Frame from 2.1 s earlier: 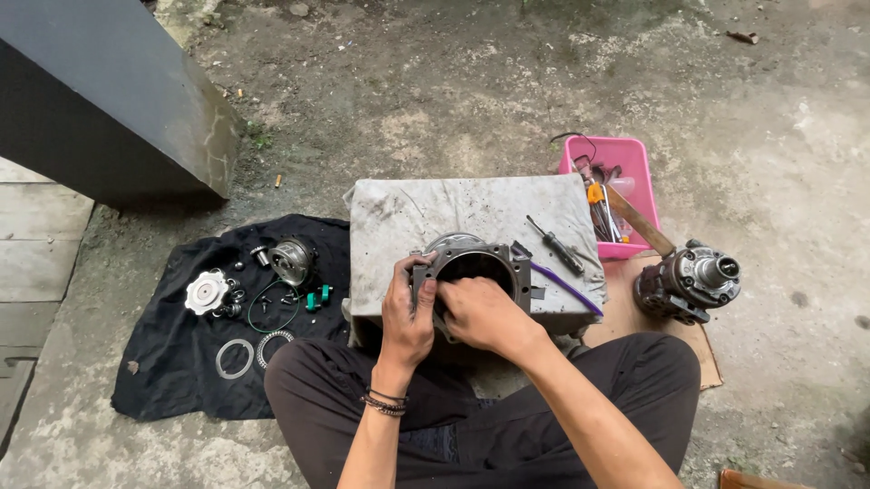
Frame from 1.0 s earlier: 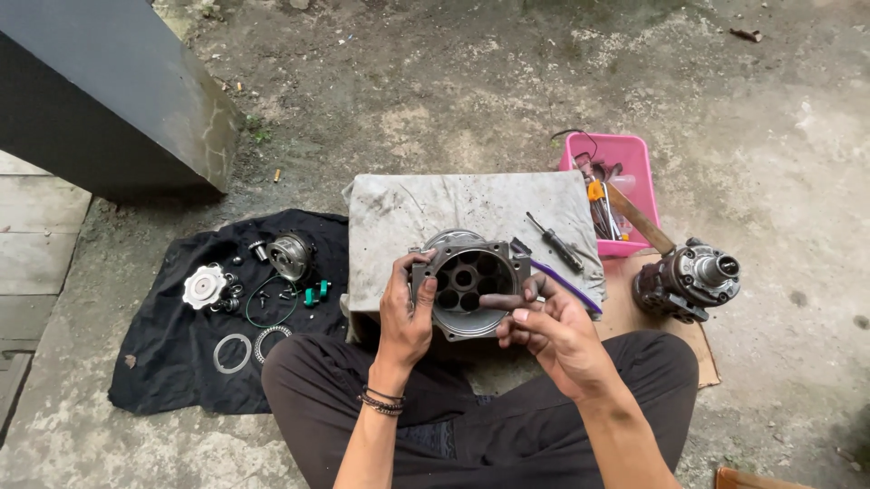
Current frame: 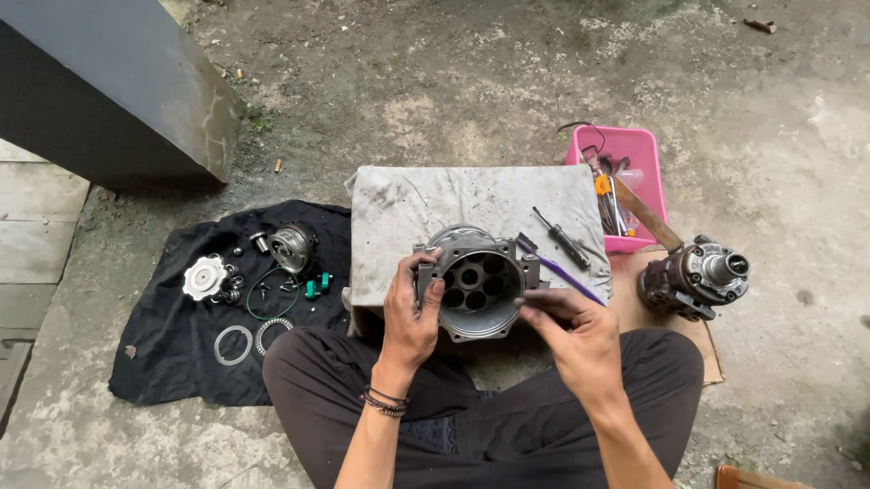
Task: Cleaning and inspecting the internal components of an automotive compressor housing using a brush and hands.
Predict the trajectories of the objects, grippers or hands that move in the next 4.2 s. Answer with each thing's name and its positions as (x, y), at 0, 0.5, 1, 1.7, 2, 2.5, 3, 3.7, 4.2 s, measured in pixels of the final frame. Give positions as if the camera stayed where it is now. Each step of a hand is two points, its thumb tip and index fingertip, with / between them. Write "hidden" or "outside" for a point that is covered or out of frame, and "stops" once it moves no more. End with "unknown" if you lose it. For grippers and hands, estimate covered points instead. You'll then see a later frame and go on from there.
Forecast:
right hand: (525, 314)/(524, 295) (470, 354)/(463, 302) (460, 348)/(456, 292) (471, 340)/(457, 280) (470, 346)/(461, 282) (467, 345)/(459, 284) (468, 336)/(453, 276) (460, 336)/(455, 278) (460, 339)/(456, 276)

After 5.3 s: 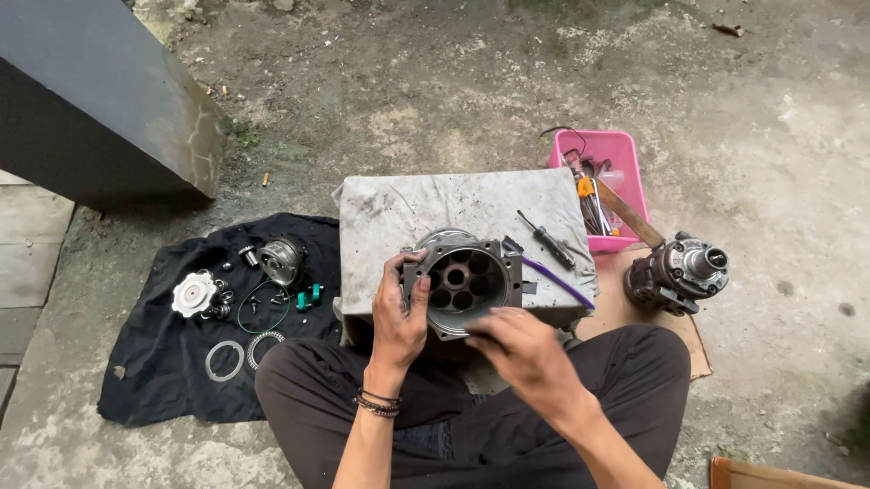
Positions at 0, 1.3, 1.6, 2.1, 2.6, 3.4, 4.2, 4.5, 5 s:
stained grey cloth: (462, 215) (462, 215) (462, 215) (462, 215) (465, 214) (483, 225) (485, 231) (480, 230) (471, 232)
left hand: (428, 279)/(420, 260) (428, 279)/(421, 260) (433, 282)/(421, 259) (439, 281)/(418, 254) (434, 275)/(415, 250) (434, 283)/(420, 253) (436, 286)/(424, 264) (432, 297)/(426, 269) (454, 315)/(441, 265)
right hand: (475, 345)/(471, 326) (542, 329)/(552, 315) (561, 328)/(560, 323) (542, 327)/(578, 314) (549, 323)/(545, 327) (561, 349)/(537, 332) (588, 365)/(607, 349) (542, 358)/(570, 328) (501, 358)/(510, 331)

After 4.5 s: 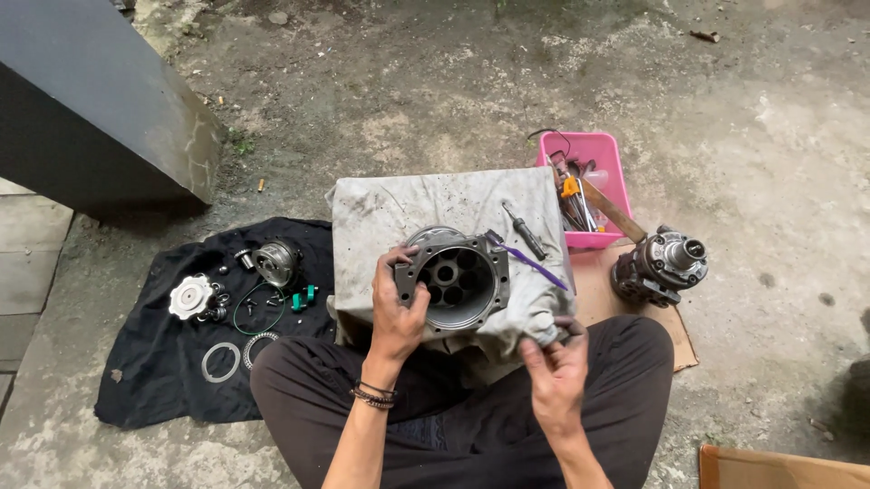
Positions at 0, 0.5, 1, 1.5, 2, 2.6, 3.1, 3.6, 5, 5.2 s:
metal compressor housing: (451, 278) (459, 280) (457, 269) (455, 267) (454, 265) (455, 267) (453, 263) (448, 269) (450, 255) (448, 256)
stained grey cloth: (457, 216) (448, 218) (448, 209) (451, 206) (454, 209) (467, 210) (468, 205) (460, 210) (416, 213) (415, 211)
left hand: (419, 290)/(412, 263) (439, 307)/(426, 259) (447, 311)/(440, 282) (452, 309)/(449, 284) (459, 313)/(454, 281) (459, 308)/(449, 277) (457, 311)/(448, 280) (453, 313)/(440, 283) (455, 299)/(440, 271) (451, 296)/(436, 266)
right hand: (525, 347)/(552, 319) (485, 347)/(492, 319) (466, 339)/(459, 307) (457, 346)/(455, 305) (462, 349)/(459, 316) (467, 351)/(470, 283) (455, 355)/(456, 285) (463, 345)/(458, 279) (471, 340)/(465, 299) (479, 334)/(458, 267)

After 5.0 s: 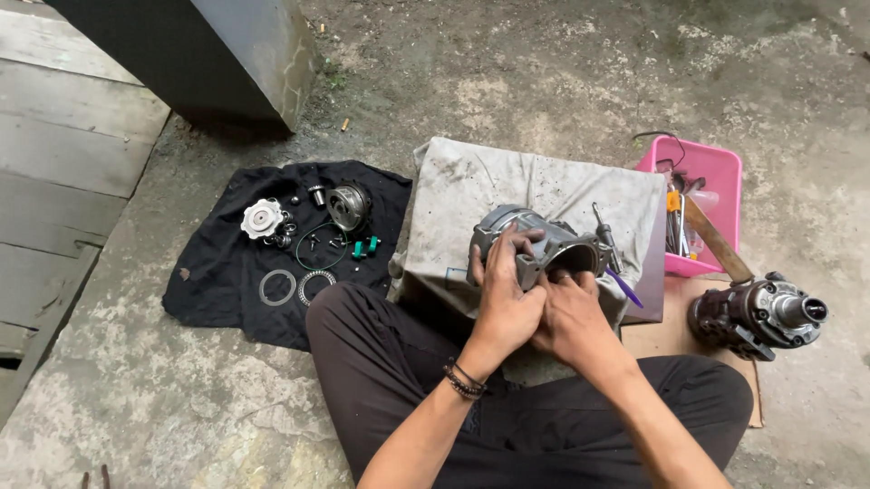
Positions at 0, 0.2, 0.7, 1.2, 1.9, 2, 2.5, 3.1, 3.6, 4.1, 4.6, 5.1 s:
metal compressor housing: (538, 247) (537, 247) (532, 249) (534, 247) (536, 253) (536, 254) (533, 257) (538, 259) (536, 258) (538, 260) (541, 257) (548, 265)
stained grey cloth: (533, 198) (530, 195) (542, 201) (547, 199) (553, 200) (549, 201) (550, 201) (556, 203) (553, 204) (559, 206) (557, 202) (590, 208)
left hand: (538, 296)/(533, 264) (535, 292)/(529, 257) (514, 274)/(509, 241) (513, 276)/(507, 241) (514, 279)/(511, 239) (516, 279)/(517, 240) (513, 282)/(511, 248) (516, 284)/(514, 252) (513, 287)/(513, 254) (513, 285)/(518, 253) (518, 285)/(523, 255) (509, 285)/(509, 250)
right hand: (534, 339)/(537, 295) (544, 334)/(540, 260) (535, 329)/(534, 274) (544, 316)/(535, 269) (525, 324)/(533, 242) (527, 322)/(530, 246) (540, 311)/(534, 252) (534, 315)/(528, 298) (523, 331)/(519, 278) (530, 320)/(522, 288) (519, 329)/(518, 274) (543, 316)/(548, 320)

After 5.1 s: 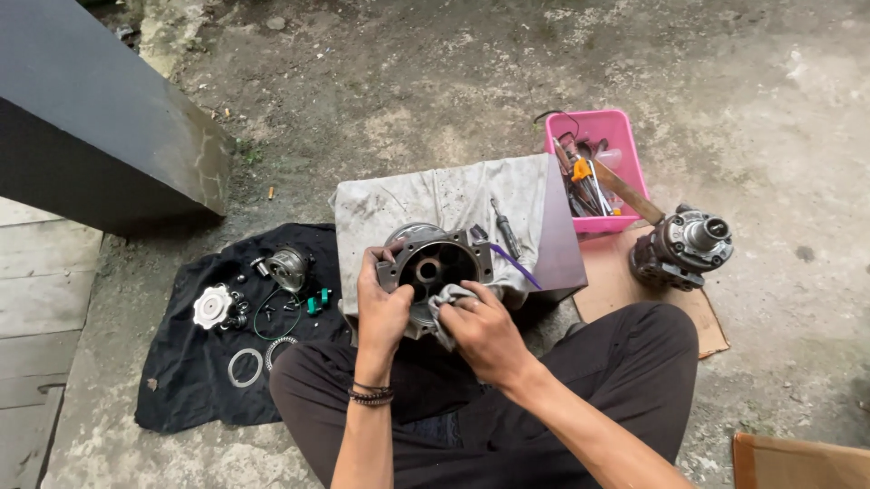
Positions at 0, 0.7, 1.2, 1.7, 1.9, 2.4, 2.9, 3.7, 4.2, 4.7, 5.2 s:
metal compressor housing: (434, 268) (432, 269) (443, 273) (439, 275) (438, 290) (423, 278) (421, 278) (408, 245) (407, 229) (392, 221) (397, 217)
stained grey cloth: (442, 208) (433, 212) (436, 214) (430, 216) (431, 221) (441, 220) (454, 280) stops
left hand: (405, 297)/(393, 266) (403, 301)/(397, 275) (428, 308)/(424, 281) (428, 310)/(426, 278) (417, 311)/(409, 283) (394, 301)/(381, 271) (394, 300)/(381, 271) (386, 250)/(372, 221) (318, 291)/(323, 287) (291, 277)/(264, 276) (302, 272)/(269, 264)
right hand: (440, 316)/(447, 318) (458, 350)/(434, 313) (477, 345)/(463, 298) (462, 362)/(443, 317) (487, 360)/(470, 340) (527, 342)/(530, 328) (468, 306)/(488, 263) (448, 258)/(465, 232) (443, 236)/(460, 219) (430, 225)/(451, 220) (447, 224)/(468, 215)

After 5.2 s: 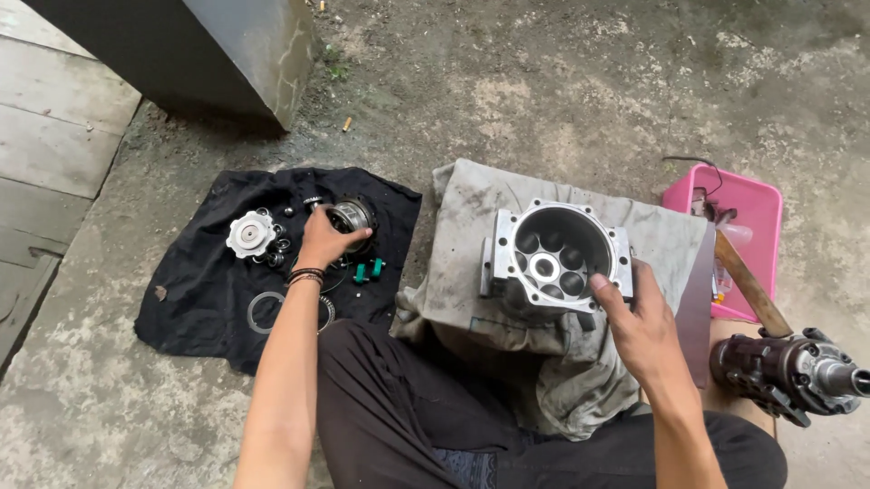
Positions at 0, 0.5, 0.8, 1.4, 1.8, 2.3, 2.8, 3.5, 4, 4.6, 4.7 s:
purple toothbrush: (623, 332) (623, 332) (623, 332) (623, 332) (623, 332) (623, 332) (626, 333) (639, 355) (632, 356) (639, 352) (638, 351)
left hand: (368, 233)/(331, 209) (362, 238)/(331, 212) (361, 237)/(331, 215) (326, 209)/(309, 205) (370, 239)/(330, 200) (378, 248)/(338, 217) (365, 246)/(332, 221) (368, 243)/(334, 228) (368, 248)/(334, 220) (350, 243)/(323, 230) (337, 238)/(322, 232)
right hand: (605, 281)/(620, 271) (655, 293)/(662, 260) (701, 357)/(706, 324) (680, 389)/(691, 359) (675, 402)/(690, 374) (651, 405)/(669, 378) (642, 383)/(652, 371) (654, 416)/(637, 406) (650, 413)/(634, 402) (658, 409)/(639, 401) (658, 410)/(638, 400)

